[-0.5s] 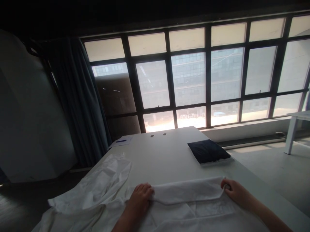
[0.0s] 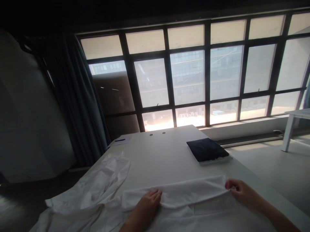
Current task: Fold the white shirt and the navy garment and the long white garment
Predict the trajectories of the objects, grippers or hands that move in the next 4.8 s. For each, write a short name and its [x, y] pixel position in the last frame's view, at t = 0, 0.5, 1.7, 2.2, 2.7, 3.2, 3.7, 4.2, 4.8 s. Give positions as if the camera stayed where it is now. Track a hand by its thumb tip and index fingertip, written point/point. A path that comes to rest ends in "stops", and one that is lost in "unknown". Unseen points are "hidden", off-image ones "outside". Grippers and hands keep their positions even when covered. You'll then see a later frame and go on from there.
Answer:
white shirt: [178, 206] [179, 206] [180, 209] [181, 210] [181, 209] stops
left hand: [153, 205]/[164, 195] [159, 202]/[166, 193] [171, 212]/[171, 209] [171, 211]/[175, 208] [172, 212]/[176, 191] [162, 212]/[160, 190] [134, 196]/[136, 189] [128, 195]/[127, 200] [124, 197]/[124, 199]
right hand: [230, 191]/[228, 191] [227, 188]/[225, 187] [232, 193]/[232, 195] [233, 195]/[230, 195] [174, 205]/[170, 188] [207, 185]/[207, 174] [226, 179]/[229, 181] unknown

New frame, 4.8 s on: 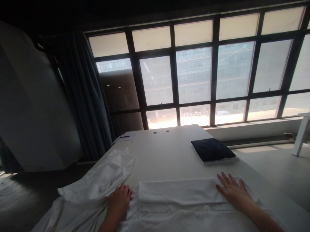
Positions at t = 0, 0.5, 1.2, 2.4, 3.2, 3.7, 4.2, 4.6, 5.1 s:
white shirt: [186, 206] [189, 205] [188, 204] [183, 204] [185, 203] [195, 201] [204, 201] stops
left hand: [129, 191]/[129, 193] [148, 194]/[153, 185] [154, 195]/[148, 181] [132, 194]/[126, 199] [128, 203]/[128, 194] [160, 178]/[158, 173] [184, 186]/[183, 185] [164, 174]/[165, 171] [165, 175]/[164, 180]
right hand: [218, 187]/[218, 175] [217, 186]/[218, 175] [214, 188]/[214, 176] [199, 196]/[201, 181] [162, 216]/[164, 195] [166, 191]/[166, 189] [183, 170]/[183, 175] [182, 178]/[183, 179] [179, 178]/[181, 183]

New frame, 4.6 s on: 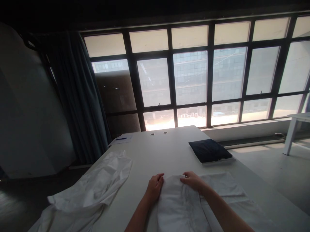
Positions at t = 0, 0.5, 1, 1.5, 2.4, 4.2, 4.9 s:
left hand: [162, 177]/[164, 174] [163, 178]/[163, 184] [162, 177]/[160, 189] [160, 179]/[159, 188] [156, 180]/[154, 186] unknown
right hand: [181, 180]/[182, 182] [177, 181]/[180, 186] [177, 179]/[181, 185] [178, 179]/[179, 185] [177, 181]/[179, 185] [170, 219]/[171, 218] [179, 228]/[182, 226]

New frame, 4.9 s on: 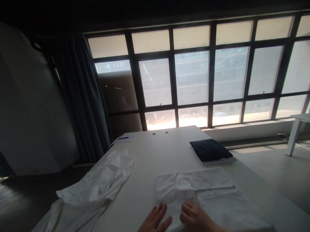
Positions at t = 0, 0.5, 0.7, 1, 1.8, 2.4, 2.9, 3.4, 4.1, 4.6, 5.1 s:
right hand: [180, 224]/[182, 221] [181, 222]/[187, 227] [179, 226]/[186, 226] [182, 222]/[188, 226] [180, 228]/[181, 223] [184, 227]/[177, 216] [178, 179]/[176, 180] [177, 178]/[178, 181] [176, 180]/[174, 176] [176, 179]/[176, 177] [180, 183]/[178, 181]

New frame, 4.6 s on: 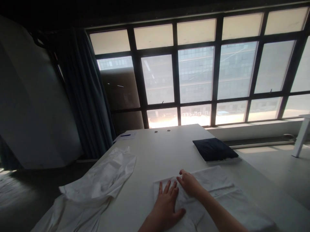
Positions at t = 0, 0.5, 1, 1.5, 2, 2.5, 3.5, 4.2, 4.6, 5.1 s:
white shirt: [204, 201] [205, 201] [204, 199] [204, 202] [202, 201] [191, 198] [190, 200] [191, 200] [194, 199] [197, 199]
left hand: [187, 212]/[181, 187] [187, 222]/[182, 185] [182, 222]/[173, 186] [164, 231]/[158, 198] [178, 217]/[183, 205] [177, 221]/[181, 207] [188, 220]/[186, 194] [181, 207]/[185, 201] [193, 231]/[189, 194] [199, 214]/[191, 184]
right hand: [179, 178]/[179, 176] [183, 182]/[181, 180] [171, 192]/[169, 182] [191, 199]/[192, 181] [199, 193]/[200, 181] [226, 183]/[228, 178] [219, 183]/[221, 187] [222, 183]/[217, 183] [220, 183]/[215, 173] [228, 181]/[217, 170]

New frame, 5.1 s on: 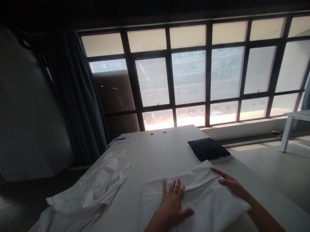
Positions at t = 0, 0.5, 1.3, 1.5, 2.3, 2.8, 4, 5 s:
white shirt: [191, 200] [192, 197] [185, 191] [188, 192] [181, 200] [179, 204] [174, 206] [176, 205]
left hand: [194, 214]/[186, 186] [199, 226]/[188, 185] unknown
right hand: [220, 180]/[210, 170] [221, 179]/[208, 169] [187, 177]/[181, 160] [192, 176]/[184, 160] [163, 222]/[156, 193] [176, 173]/[171, 167] [183, 177]/[183, 178] [178, 183]/[177, 172]

